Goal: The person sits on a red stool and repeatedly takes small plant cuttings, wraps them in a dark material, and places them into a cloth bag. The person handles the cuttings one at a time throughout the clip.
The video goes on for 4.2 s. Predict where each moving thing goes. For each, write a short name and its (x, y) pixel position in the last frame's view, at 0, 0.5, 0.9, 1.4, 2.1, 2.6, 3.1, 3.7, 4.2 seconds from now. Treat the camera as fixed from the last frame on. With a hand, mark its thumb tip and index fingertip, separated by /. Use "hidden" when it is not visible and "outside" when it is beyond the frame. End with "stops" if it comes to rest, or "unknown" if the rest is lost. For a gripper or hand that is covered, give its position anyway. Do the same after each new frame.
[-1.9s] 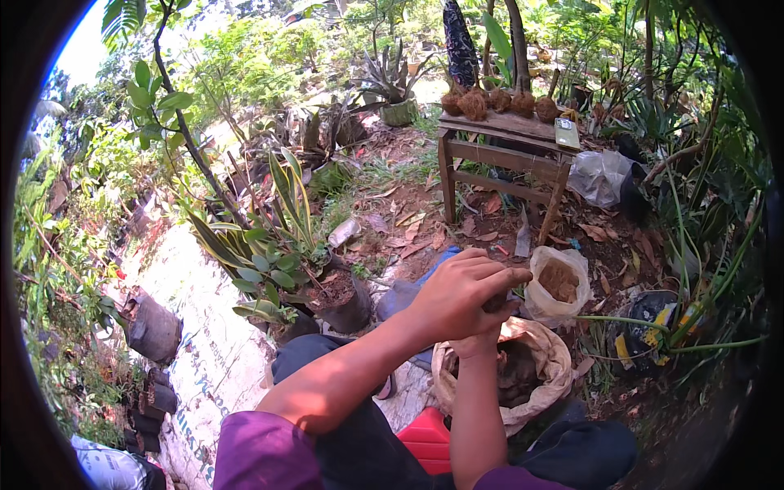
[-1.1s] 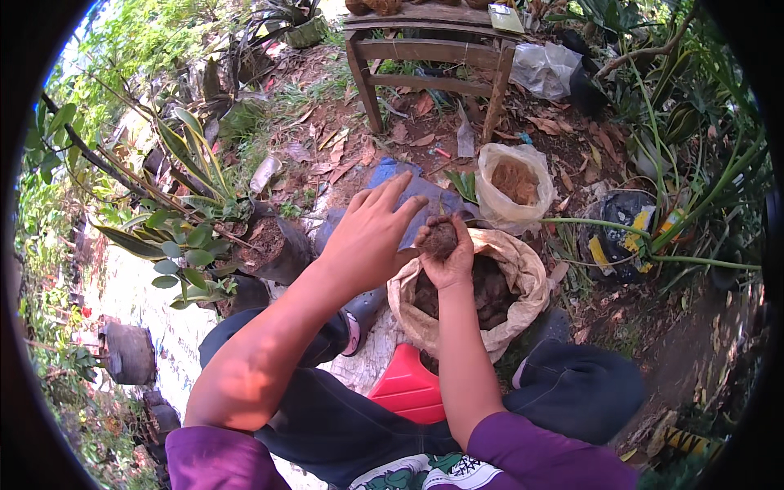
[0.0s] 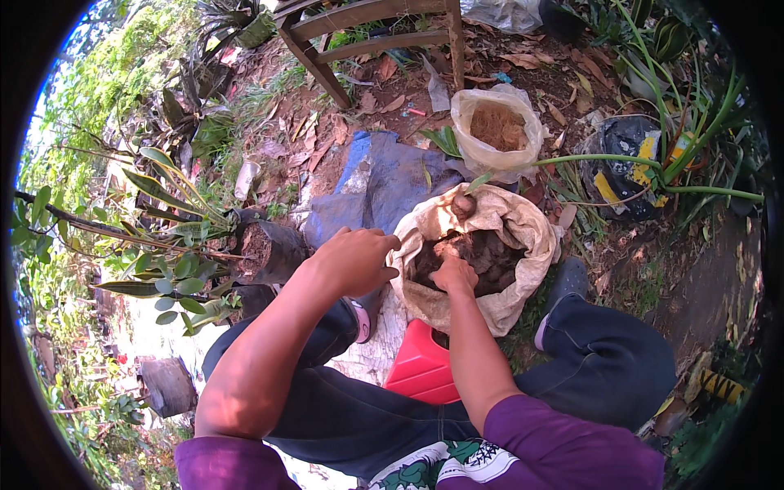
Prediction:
lump of dark brown soil: hidden hidden hidden hidden (424, 256) (440, 255) (457, 251) (421, 266) (407, 268)
left hand: (392, 273)/(394, 250) (391, 273)/(391, 248) (396, 273)/(397, 248) (383, 317)/(377, 292) (436, 274)/(406, 255) (418, 259)/(412, 248) (425, 261)/(428, 260) (434, 264)/(427, 258) (422, 261)/(420, 262)
right hand: (434, 274)/(447, 267) (442, 257)/(436, 247) (430, 265)/(431, 252) (432, 280)/(436, 266) (431, 253)/(420, 232) (447, 261)/(426, 224) (462, 247)/(440, 200) (419, 241)/(430, 256) (398, 242)/(402, 252)

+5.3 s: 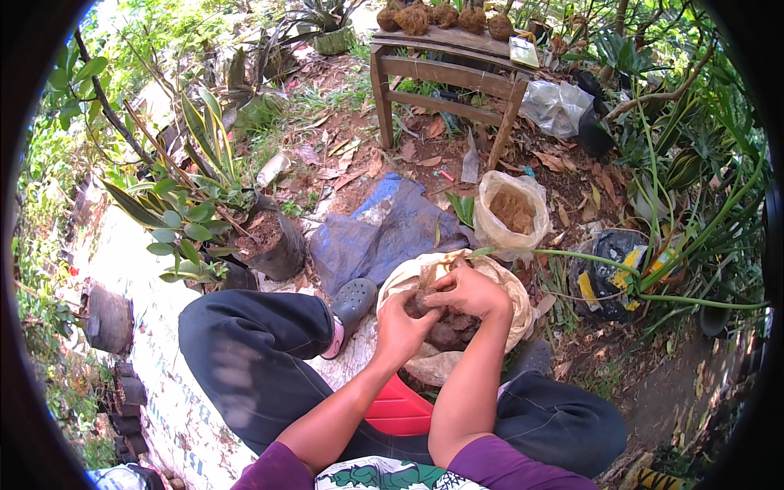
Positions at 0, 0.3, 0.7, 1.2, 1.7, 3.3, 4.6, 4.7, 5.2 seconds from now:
lump of dark brown soil: (420, 304) (427, 303) (430, 301) (437, 296) (433, 300) (512, 248) (652, 265) (648, 264) (629, 256)
left hand: (442, 310)/(415, 293) (445, 311)/(419, 294) (445, 309)/(424, 290) (429, 295)/(438, 292) (419, 293)/(430, 285) (473, 233)/(493, 211) (541, 226)/(543, 218) (559, 244)/(559, 238) (559, 241)/(554, 213)
right hand: (429, 301)/(431, 297) (440, 298)/(444, 305) (447, 300)/(437, 293) (463, 299)/(447, 276) (463, 299)/(451, 273) (528, 258)/(524, 270) (660, 271)/(652, 270) (655, 272)/(648, 270) (639, 265)/(633, 266)

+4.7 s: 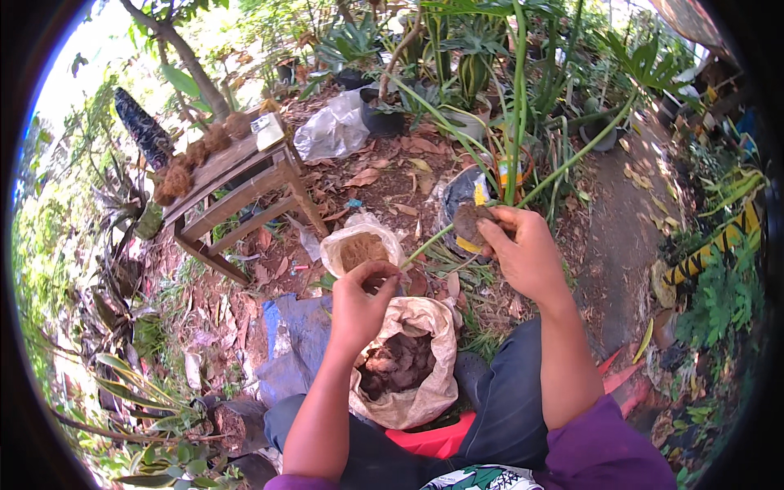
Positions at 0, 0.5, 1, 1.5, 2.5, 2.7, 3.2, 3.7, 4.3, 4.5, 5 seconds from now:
lump of dark brown soil: (472, 223) (449, 236) (423, 277) (379, 265) (366, 277) (367, 268) (346, 273) (344, 277) (346, 276) (363, 273) (358, 284)
left hand: (391, 278)/(390, 271) (393, 271)/(374, 251) (403, 289)/(406, 293) (357, 267)/(362, 262) (350, 284)/(350, 270) (349, 277)/(339, 254) (355, 284)/(338, 261) (351, 286)/(337, 274) (346, 279)/(336, 271) (342, 280)/(337, 276) (351, 278)/(355, 263)
right hand: (482, 225)/(479, 224) (462, 237)/(463, 235) (428, 271)/(434, 266) (382, 244)/(371, 251) (368, 253)/(356, 263) (365, 255)/(364, 254) (356, 270)/(352, 265) (353, 271)/(349, 266) (352, 270)/(352, 262) (344, 276)/(350, 267) (355, 276)/(352, 279)

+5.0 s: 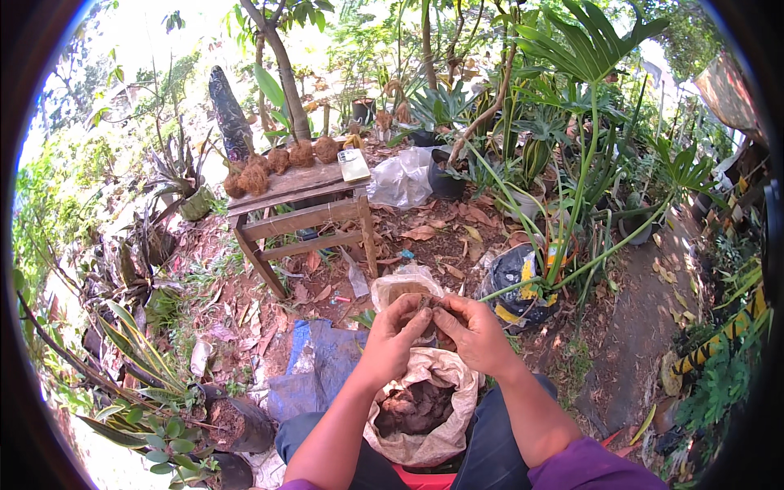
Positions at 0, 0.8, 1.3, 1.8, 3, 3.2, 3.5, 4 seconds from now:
lump of dark brown soil: (431, 320) (455, 319) (441, 313) (438, 317) stops
left hand: (428, 313)/(429, 302) (457, 322)/(457, 317) (439, 317)/(437, 313) (434, 309)/(439, 309) (430, 312)/(441, 320) (430, 313)/(435, 327) (432, 314)/(437, 329) (435, 311)/(434, 334)
right hand: (433, 312)/(425, 315) (462, 310)/(458, 313) (434, 313)/(435, 311) (440, 309)/(445, 315) (437, 301)/(438, 316) (436, 300)/(441, 314) (440, 298)/(448, 309) (442, 295)/(449, 302)

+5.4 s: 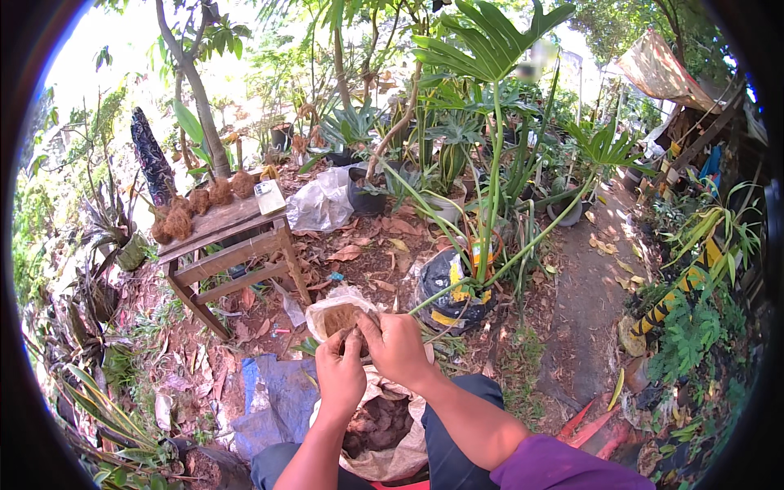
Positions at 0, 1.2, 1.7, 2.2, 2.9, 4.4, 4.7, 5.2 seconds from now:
left hand: (354, 333)/(362, 339) (353, 331)/(362, 355) (356, 333)/(357, 351) (356, 331)/(358, 359) (354, 333)/(355, 358) (348, 334)/(355, 343) (351, 331)/(365, 344) (355, 332)/(364, 352)

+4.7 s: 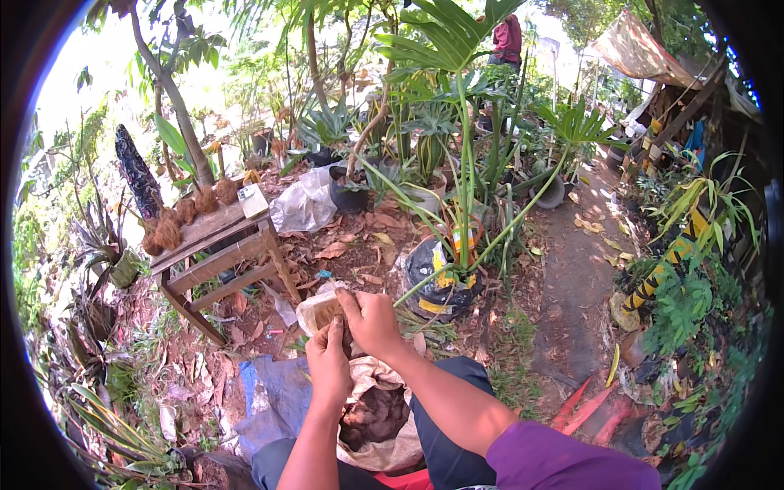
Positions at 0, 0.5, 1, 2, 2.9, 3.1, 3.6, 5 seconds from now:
lump of dark brown soil: (343, 328) (344, 329) (343, 328) (343, 323) (343, 337) (347, 329) (353, 326) (362, 335)
left hand: (337, 320)/(352, 332) (341, 321)/(352, 341) (342, 325)/(350, 340) (345, 324)/(348, 333) (337, 327)/(340, 356) (343, 318)/(351, 344) (350, 324)/(353, 349) (361, 343)/(358, 353)
right hand: (338, 292)/(351, 310) (333, 300)/(354, 315) (332, 301)/(352, 316) (339, 298)/(358, 308) (332, 320)/(345, 337) (340, 308)/(358, 325) (345, 300)/(365, 314) (355, 318)/(377, 327)

